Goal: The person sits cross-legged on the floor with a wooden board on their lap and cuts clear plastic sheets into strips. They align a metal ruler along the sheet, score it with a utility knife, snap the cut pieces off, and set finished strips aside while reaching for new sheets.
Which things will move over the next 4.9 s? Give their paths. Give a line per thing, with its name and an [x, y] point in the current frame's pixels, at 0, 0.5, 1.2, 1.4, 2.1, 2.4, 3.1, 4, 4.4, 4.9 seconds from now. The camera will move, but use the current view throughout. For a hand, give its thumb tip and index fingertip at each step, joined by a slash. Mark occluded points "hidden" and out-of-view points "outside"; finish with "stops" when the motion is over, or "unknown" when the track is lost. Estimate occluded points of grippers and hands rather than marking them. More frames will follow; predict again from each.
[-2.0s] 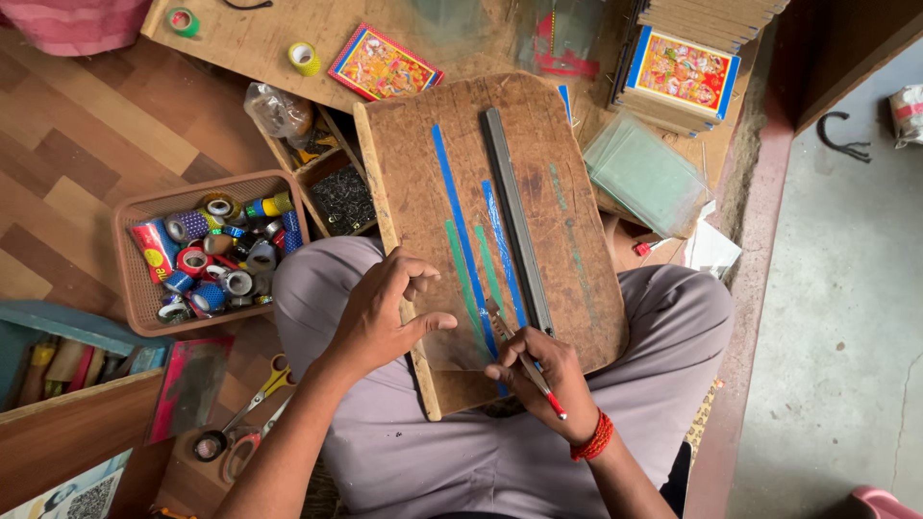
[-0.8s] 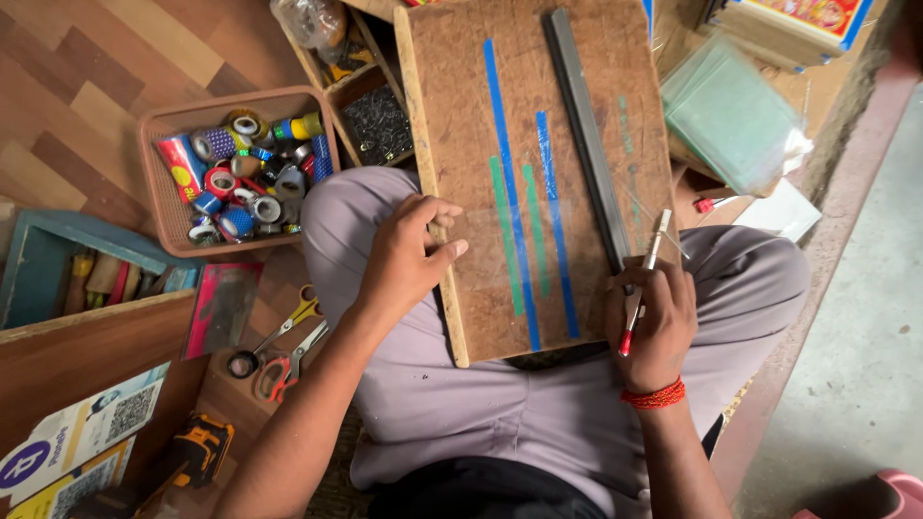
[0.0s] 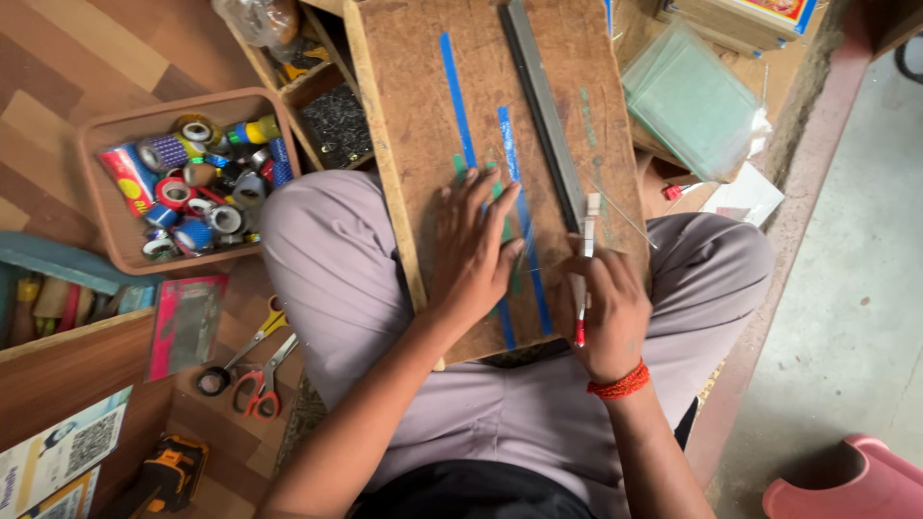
glass cutter with red-tipped handle: [586, 270] [566, 309] [581, 320] [570, 279] [562, 242] [564, 249] [576, 321] [606, 304] [651, 247] [726, 164]
long grey metal ruler: [548, 127] [511, 171] [514, 175] [515, 178] [515, 178] [514, 179] [516, 187] [538, 165] stops
clear rectangular sheet: [480, 238] [495, 248] [502, 245] [501, 245] [492, 242] [491, 246] [487, 253] [510, 273] [474, 200] outside
left hand: [519, 242]/[515, 183] [543, 286]/[522, 189] [540, 290]/[518, 187] [543, 290]/[519, 187] [548, 293]/[517, 188] [547, 292]/[519, 189] [500, 286]/[500, 194] [496, 280]/[494, 251] [434, 179]/[430, 158] outside
right hand: [564, 279]/[568, 266] [534, 322]/[549, 312] [567, 316]/[570, 296] [555, 268]/[557, 247] [548, 234]/[548, 214] [542, 237]/[545, 226] [543, 322]/[558, 304] [556, 300]/[575, 298] [625, 244]/[628, 236] [685, 176]/[719, 144]

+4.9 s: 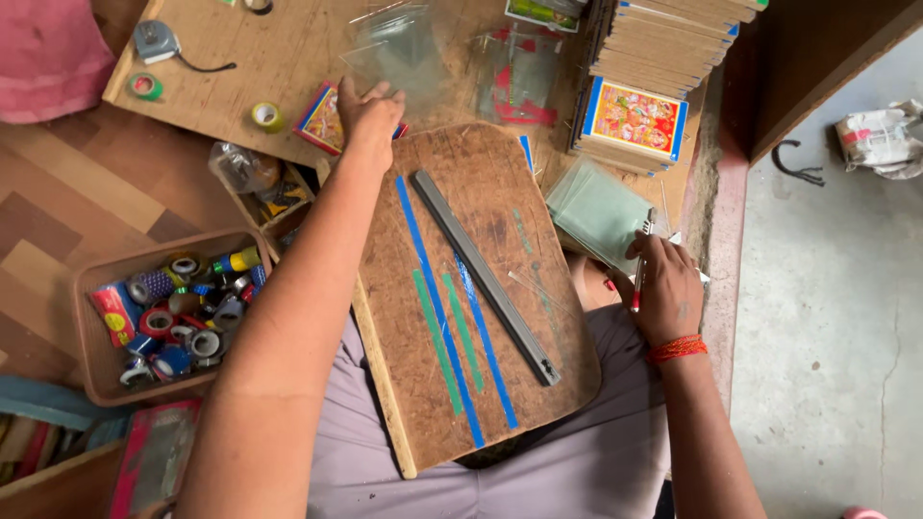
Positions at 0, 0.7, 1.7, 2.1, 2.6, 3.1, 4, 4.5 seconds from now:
glass cutter with red-tipped handle: [642, 261] [667, 298] [610, 394] [536, 399] [522, 432] [501, 441] [453, 310] [497, 437]
long grey metal ruler: [486, 278] [486, 278] [486, 278] [459, 283] [431, 307] stops
clear rectangular sheet: [603, 213] [540, 253] [433, 373] [425, 381] stops
left hand: [401, 96]/[345, 56] [502, 230]/[488, 185] [471, 400]/[478, 360] [451, 387]/[437, 334] [469, 418]/[441, 329] stops
right hand: [612, 272]/[633, 245] [626, 283]/[661, 281] [576, 383]/[592, 376] [514, 392]/[517, 382] [496, 433]/[503, 404] [491, 441]/[489, 419] [442, 307]/[445, 298] [483, 435]/[483, 416]

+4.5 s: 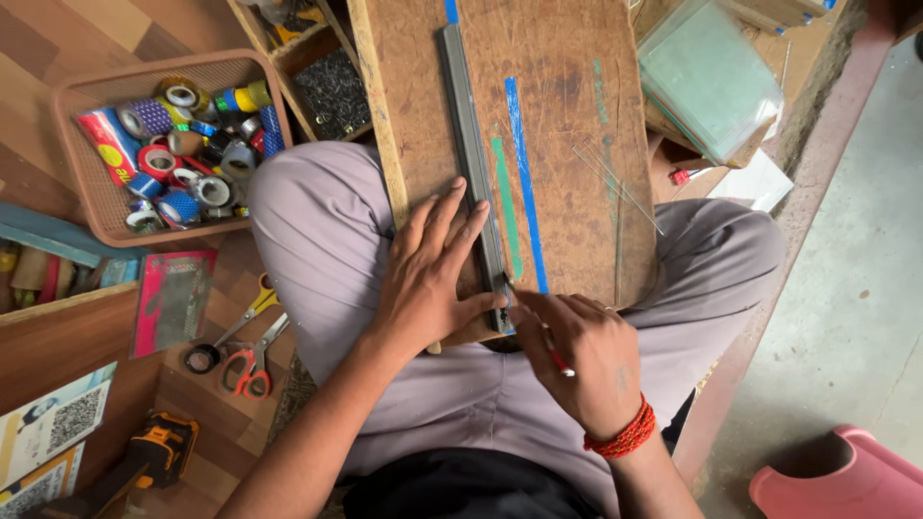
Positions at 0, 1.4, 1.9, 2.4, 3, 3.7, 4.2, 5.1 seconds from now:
glass cutter with red-tipped handle: [538, 327] [612, 293] [618, 263] [561, 274] [609, 267] [597, 314] [571, 260] [579, 314]
long grey metal ruler: [477, 177] [527, 143] [546, 120] [550, 127] [547, 128] [522, 160] stops
clear rectangular sheet: [457, 257] [452, 223] [475, 228] [476, 233] [488, 225] stops
left hand: [508, 301]/[480, 206] [412, 185]/[412, 174] [430, 236]/[423, 194] [450, 204]/[456, 179] [526, 240]/[515, 175] [550, 288]/[524, 182] stops
right hand: [523, 324]/[524, 304] [569, 279]/[584, 276] [594, 263]/[601, 258] [544, 285]/[546, 272] [580, 276]/[588, 267] [579, 306]/[586, 282] [557, 255]/[565, 236] [560, 306]/[565, 288]

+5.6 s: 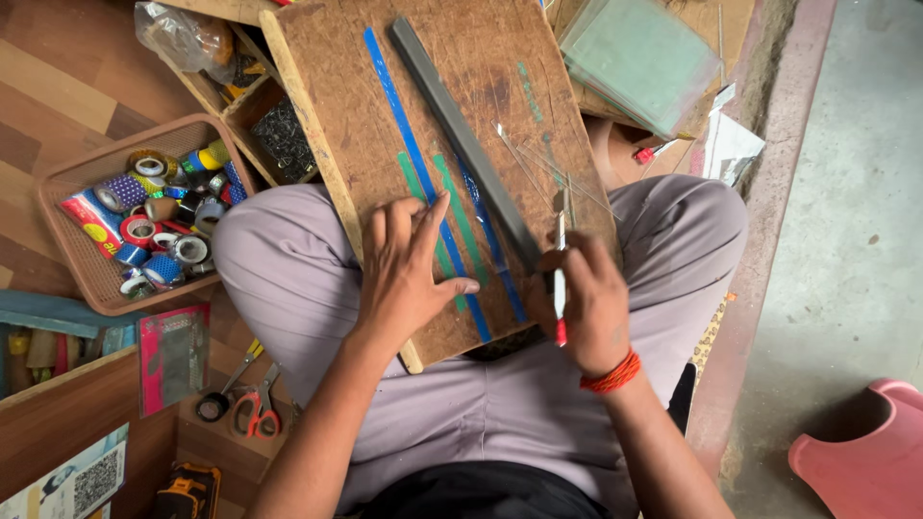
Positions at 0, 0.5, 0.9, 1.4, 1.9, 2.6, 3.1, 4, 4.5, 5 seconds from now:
glass cutter with red-tipped handle: [560, 271] [547, 293] [568, 269] [682, 271] [701, 294] [481, 299] [494, 340] [506, 344] [463, 235] [452, 212]
long grey metal ruler: [469, 150] [435, 173] [435, 173] [435, 173] [435, 173] [407, 164] [410, 208] [418, 213] [404, 213] [402, 216]
clear rectangular sheet: [444, 249] [447, 260] [435, 247] outside hidden hidden hidden hidden hidden hidden
clear rectangular sheet: hidden hidden hidden hidden [576, 260] [422, 272] [427, 287] stops
left hand: [474, 289]/[443, 195] [463, 293]/[430, 227] [433, 274]/[419, 216] outside [389, 130]/[380, 97] [421, 281]/[436, 244] [466, 302]/[425, 219] [472, 319]/[433, 224] stops
right hand: [538, 284]/[546, 265] [512, 296]/[535, 287] [528, 268]/[547, 258] [613, 271]/[679, 255] [658, 279]/[696, 282] [474, 294]/[474, 287] [468, 341]/[483, 323] [488, 340]/[486, 317] [444, 231]/[445, 208] [433, 209]/[436, 195]

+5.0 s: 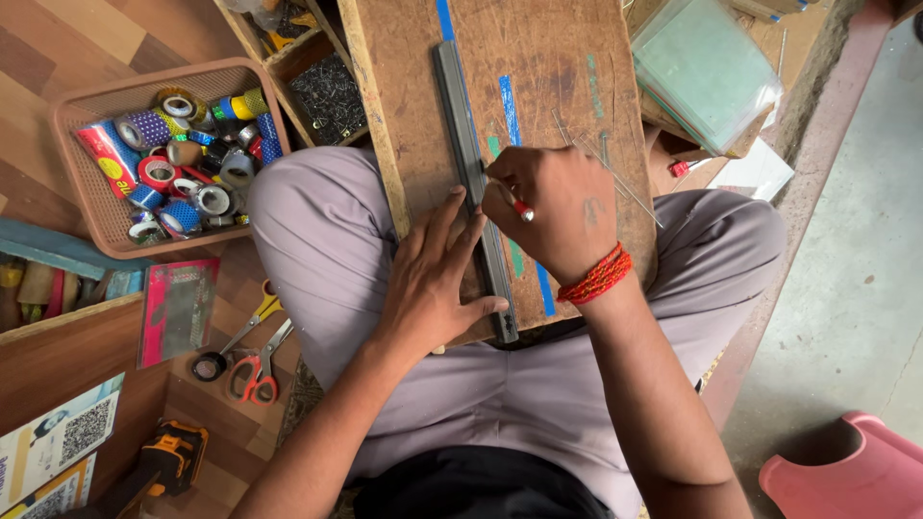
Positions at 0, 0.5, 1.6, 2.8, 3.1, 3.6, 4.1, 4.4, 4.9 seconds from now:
glass cutter with red-tipped handle: [509, 196] [552, 345] [537, 308] [567, 262] [555, 268] [613, 268] [625, 324] [598, 320] [587, 312]
long grey metal ruler: [477, 192] [478, 197] [532, 132] [532, 132] [532, 132] [554, 132] [550, 161] stops
clear rectangular sheet: [461, 268] [460, 266] [464, 261] [473, 241] [473, 239] [480, 233] stops
left hand: [503, 307]/[478, 211] [498, 308]/[479, 208] [461, 271]/[444, 198] [399, 223]/[384, 215] [458, 218]/[458, 196] [528, 246]/[514, 180] [550, 282]/[523, 185] stops
right hand: [491, 190]/[494, 177] [525, 330]/[529, 309] [503, 319]/[528, 323] [541, 274]/[551, 268] [541, 285]/[542, 271] [588, 282]/[594, 276] [631, 338]/[605, 293] [587, 313]/[588, 295] [571, 302]/[573, 282]

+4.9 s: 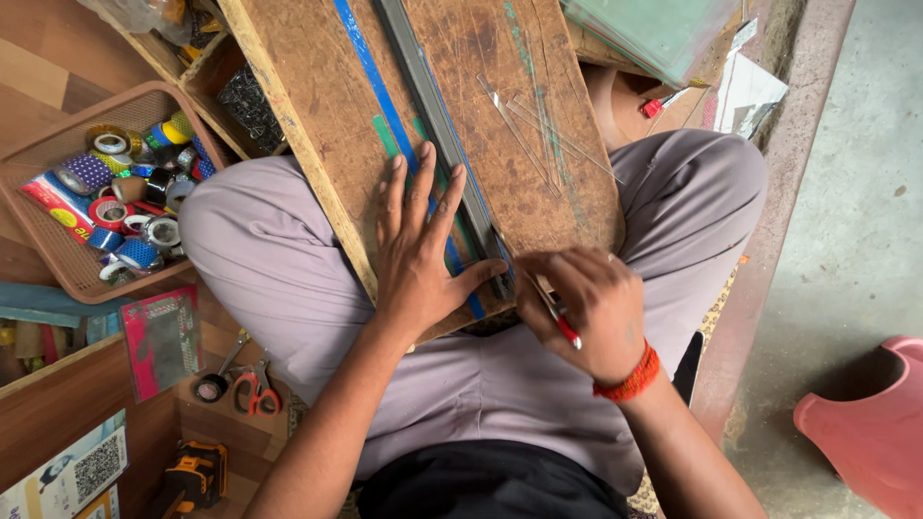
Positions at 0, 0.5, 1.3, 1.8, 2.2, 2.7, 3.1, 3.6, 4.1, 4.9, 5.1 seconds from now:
glass cutter with red-tipped handle: [541, 294] [512, 232] [564, 309] [588, 231] [560, 288] [554, 265] [661, 182] [678, 94] [624, 206] [475, 266] [495, 263]
long grey metal ruler: [447, 141] [442, 140] [446, 145] [464, 110] [446, 113] stops
clear rectangular sheet: [433, 226] [429, 228] [429, 231] [428, 232] [440, 252] [440, 248] [323, 81] outside hidden hidden hidden
clear rectangular sheet: hidden hidden hidden hidden hidden hidden hidden outside [484, 139] [388, 213] [385, 214]
left hand: [508, 266]/[456, 167] [509, 264]/[460, 167] [503, 272]/[442, 167] [460, 273]/[420, 204] [450, 278]/[402, 232] [444, 273]/[401, 236] [301, 96]/[256, 35] outside [389, 132]/[373, 77] [265, 183]/[254, 157] [379, 218]/[393, 179]
right hand: [522, 285]/[522, 264] [495, 230]/[494, 205] [518, 308]/[528, 280] [565, 245]/[576, 227] [511, 282]/[539, 271] [512, 268]/[536, 261] [622, 143]/[633, 128] [657, 89]/[673, 66] [570, 186]/[604, 182] [456, 256]/[451, 256] [473, 265]/[468, 253]

